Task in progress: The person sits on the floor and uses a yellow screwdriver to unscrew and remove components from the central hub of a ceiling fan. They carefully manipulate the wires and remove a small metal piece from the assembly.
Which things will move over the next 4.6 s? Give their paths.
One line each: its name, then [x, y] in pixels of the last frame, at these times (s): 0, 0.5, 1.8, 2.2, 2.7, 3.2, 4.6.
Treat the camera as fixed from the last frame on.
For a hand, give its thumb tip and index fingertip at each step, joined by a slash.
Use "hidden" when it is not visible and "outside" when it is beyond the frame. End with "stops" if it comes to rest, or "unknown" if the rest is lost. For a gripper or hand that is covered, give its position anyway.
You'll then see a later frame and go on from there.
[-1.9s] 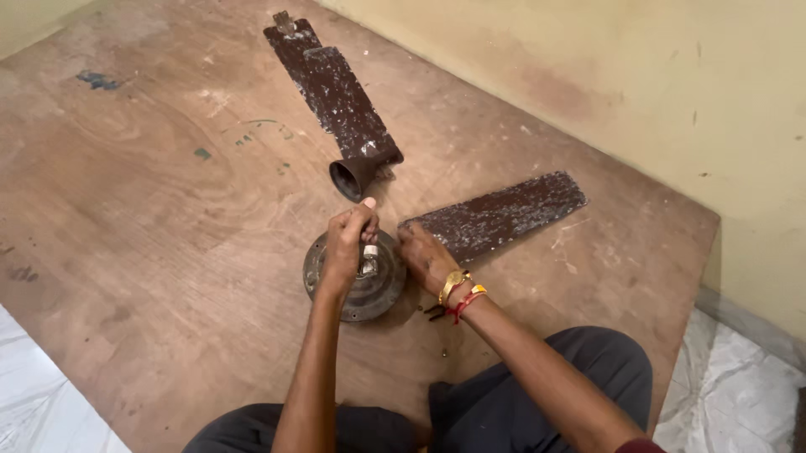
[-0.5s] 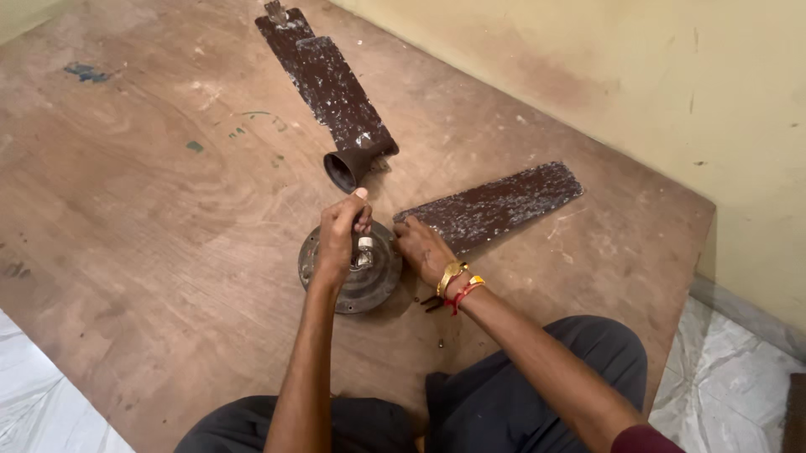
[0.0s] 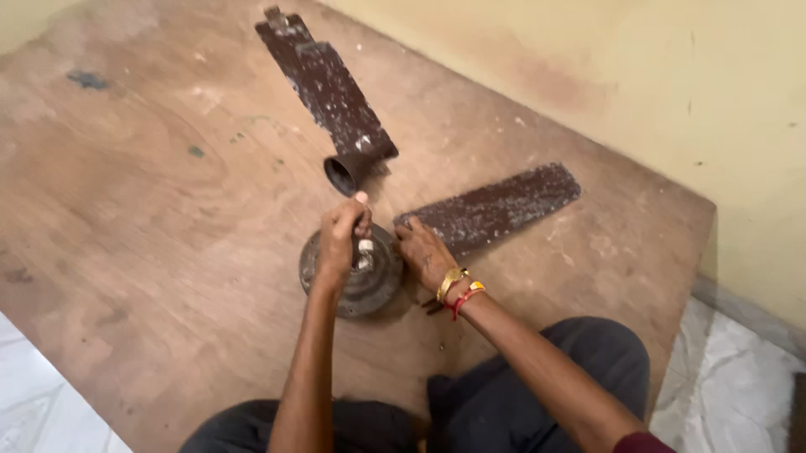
yellow screwdriver: hidden [410, 247] [420, 245] [406, 242] [407, 238] [393, 234] [400, 234]
right hand: [406, 253]/[397, 250] [402, 254]/[416, 239] [412, 241]/[413, 234] [394, 251]/[411, 249] [393, 244]/[408, 240] [388, 242]/[398, 238] [391, 240]/[401, 238]

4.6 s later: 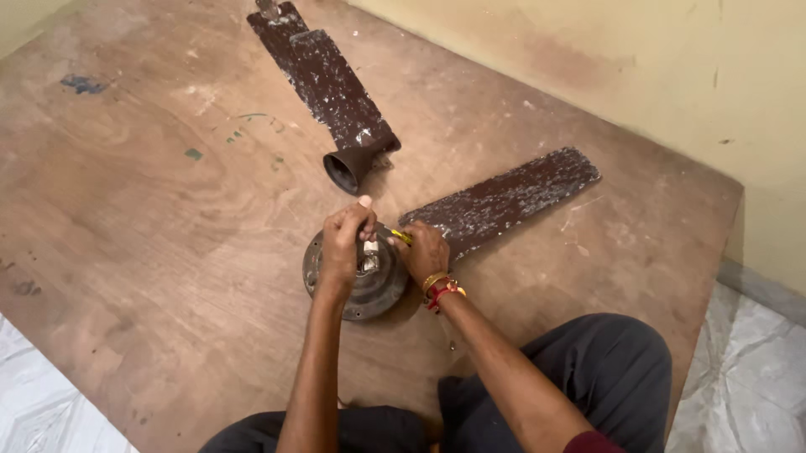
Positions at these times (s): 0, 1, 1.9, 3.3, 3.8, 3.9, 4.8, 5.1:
yellow screwdriver: [399, 234] [399, 233] [401, 232] [400, 235] [413, 224] [431, 234] [409, 250] [401, 251]
right hand: [391, 241]/[401, 238] [390, 240]/[399, 228] [396, 240]/[398, 228] [391, 243]/[401, 233] [404, 229]/[406, 222] [415, 236]/[419, 231] [396, 253]/[409, 250] [407, 258]/[400, 251]

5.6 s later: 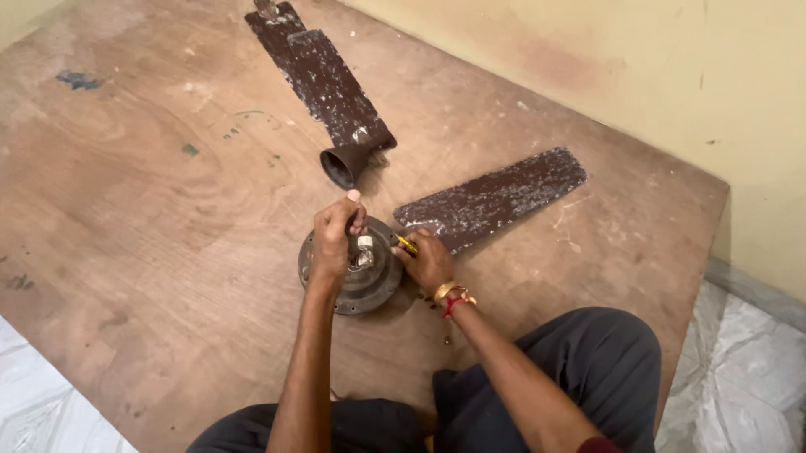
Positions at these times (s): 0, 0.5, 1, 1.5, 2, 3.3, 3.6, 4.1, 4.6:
yellow screwdriver: [405, 244] [406, 239] [393, 248] [434, 282] [485, 236] [452, 264] [445, 243] [405, 243] [395, 247]
brown fan blade with chipped paint: [492, 201] [492, 201] [492, 201] [492, 201] [495, 195] [517, 197] stops
right hand: [392, 249]/[404, 244] [392, 243]/[407, 239] [402, 248]/[399, 248] [421, 286]/[428, 279] [467, 226]/[465, 245] [470, 270]/[449, 257] [425, 250]/[423, 244] [403, 249]/[392, 242] [405, 249]/[394, 242]

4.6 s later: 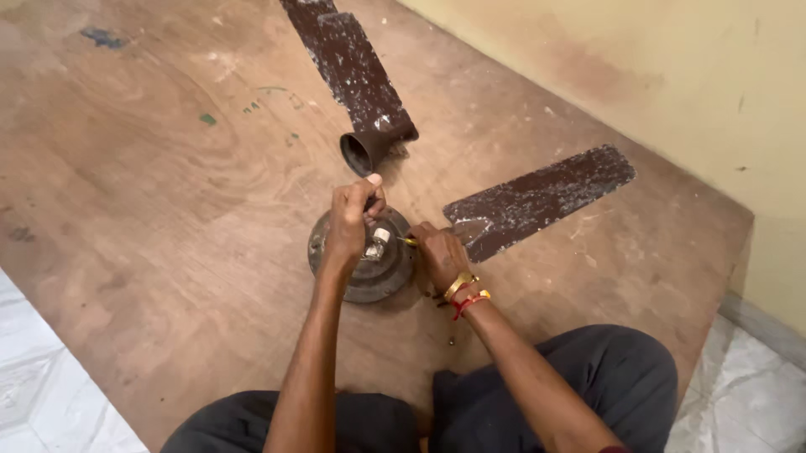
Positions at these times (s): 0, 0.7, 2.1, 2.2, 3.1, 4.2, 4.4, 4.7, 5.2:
yellow screwdriver: [411, 242] [404, 244] [416, 242] [418, 239] [430, 238] [424, 238] [423, 238] [421, 239] [449, 253]
left hand: [371, 176]/[370, 212] [374, 178]/[380, 203] [382, 173]/[383, 201] [382, 173]/[386, 199] [377, 174]/[383, 199] [373, 172]/[378, 198] [372, 171]/[375, 199] [369, 170]/[375, 196] [366, 174]/[369, 197]
right hand: [420, 245]/[410, 236] [415, 245]/[410, 238] [412, 246]/[411, 237] [412, 244]/[411, 234] [414, 238]/[419, 230] [404, 236]/[421, 231] [406, 238]/[412, 234] [403, 240]/[411, 232] [432, 250]/[436, 249]

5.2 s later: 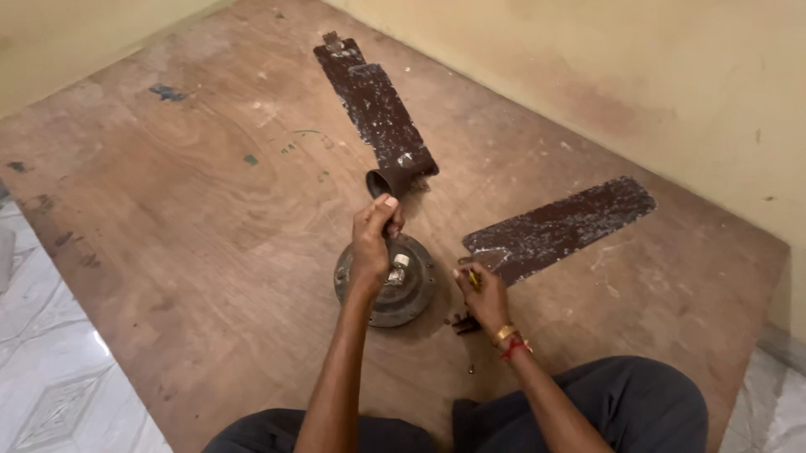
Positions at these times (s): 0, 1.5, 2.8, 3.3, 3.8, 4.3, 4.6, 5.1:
yellow screwdriver: [472, 278] [449, 271] hidden [439, 276] [448, 279] [445, 278] [442, 282] [449, 283]
left hand: [389, 200]/[392, 221] [389, 201]/[393, 221] [391, 208]/[346, 183] [386, 207]/[410, 199] [387, 203]/[414, 204] stops
right hand: [456, 275]/[460, 274] [435, 275]/[435, 270] [434, 256]/[433, 221] [432, 280]/[430, 273] [437, 280]/[436, 268] [430, 278]/[440, 274] stops

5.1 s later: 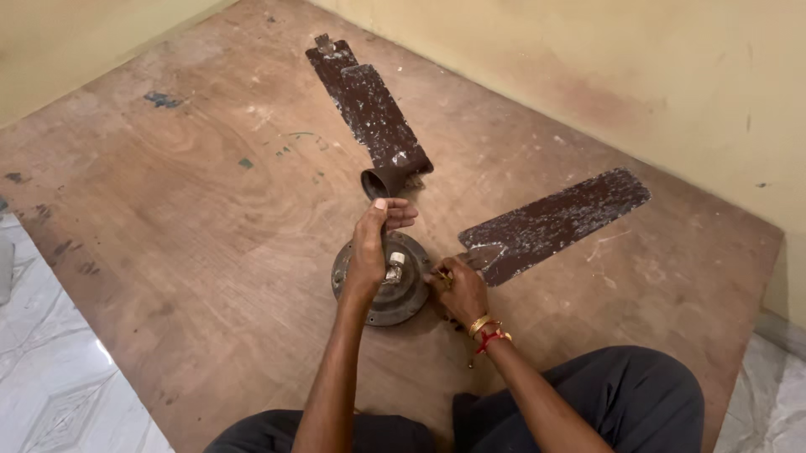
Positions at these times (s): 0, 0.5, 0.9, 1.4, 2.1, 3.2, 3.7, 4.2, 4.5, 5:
left hand: [376, 203]/[405, 204] [370, 198]/[401, 200] [372, 196]/[403, 199] [372, 197]/[402, 200] [373, 198]/[403, 202] [372, 196]/[403, 201] [374, 201]/[403, 208] [399, 209]/[392, 228] stops

